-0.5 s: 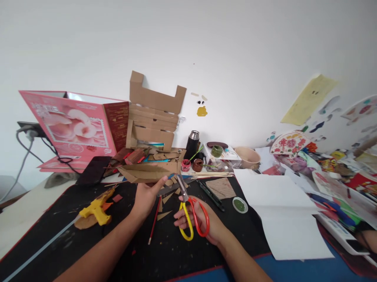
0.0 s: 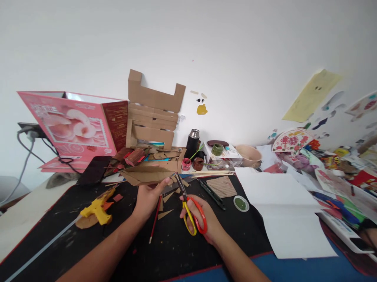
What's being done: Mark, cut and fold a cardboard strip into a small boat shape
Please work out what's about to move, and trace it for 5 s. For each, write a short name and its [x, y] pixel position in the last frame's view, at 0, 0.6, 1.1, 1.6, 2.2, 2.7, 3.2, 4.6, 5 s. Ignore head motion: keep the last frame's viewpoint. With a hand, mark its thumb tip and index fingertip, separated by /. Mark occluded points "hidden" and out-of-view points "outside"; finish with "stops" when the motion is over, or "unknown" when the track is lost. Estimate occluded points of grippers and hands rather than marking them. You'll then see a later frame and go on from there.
brown cardboard boat shape: [147, 175] [145, 171] [150, 170] [159, 177] [162, 178] [158, 175] [152, 167] [176, 177] [185, 172]
scissors with red and yellow handles: [189, 205] [189, 206] [190, 208] [190, 210] [189, 211] [190, 209] [182, 212] [170, 223] [170, 223]
left hand: [171, 176]/[165, 170] [167, 173]/[160, 171] [171, 177]/[164, 171] [178, 184]/[171, 180] [178, 186]/[170, 178] [179, 184]/[171, 180] [166, 173]/[162, 175] [180, 186]/[177, 187] [183, 195]/[182, 193]
right hand: [186, 198]/[180, 200] [183, 201]/[178, 202] [183, 202]/[178, 204] [180, 202]/[179, 208] [176, 202]/[181, 212] [179, 201]/[178, 209] [170, 212]/[175, 210] unknown

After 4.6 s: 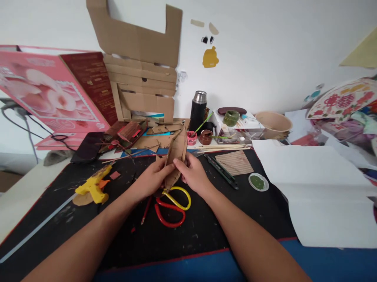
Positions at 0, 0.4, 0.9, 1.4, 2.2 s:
brown cardboard boat shape: [176, 154] [186, 147] [186, 146] [185, 144] [198, 147]
left hand: [179, 165]/[178, 165] [184, 175]/[183, 172] [188, 176]/[184, 177] [187, 172]/[182, 175] [179, 163]/[180, 154]

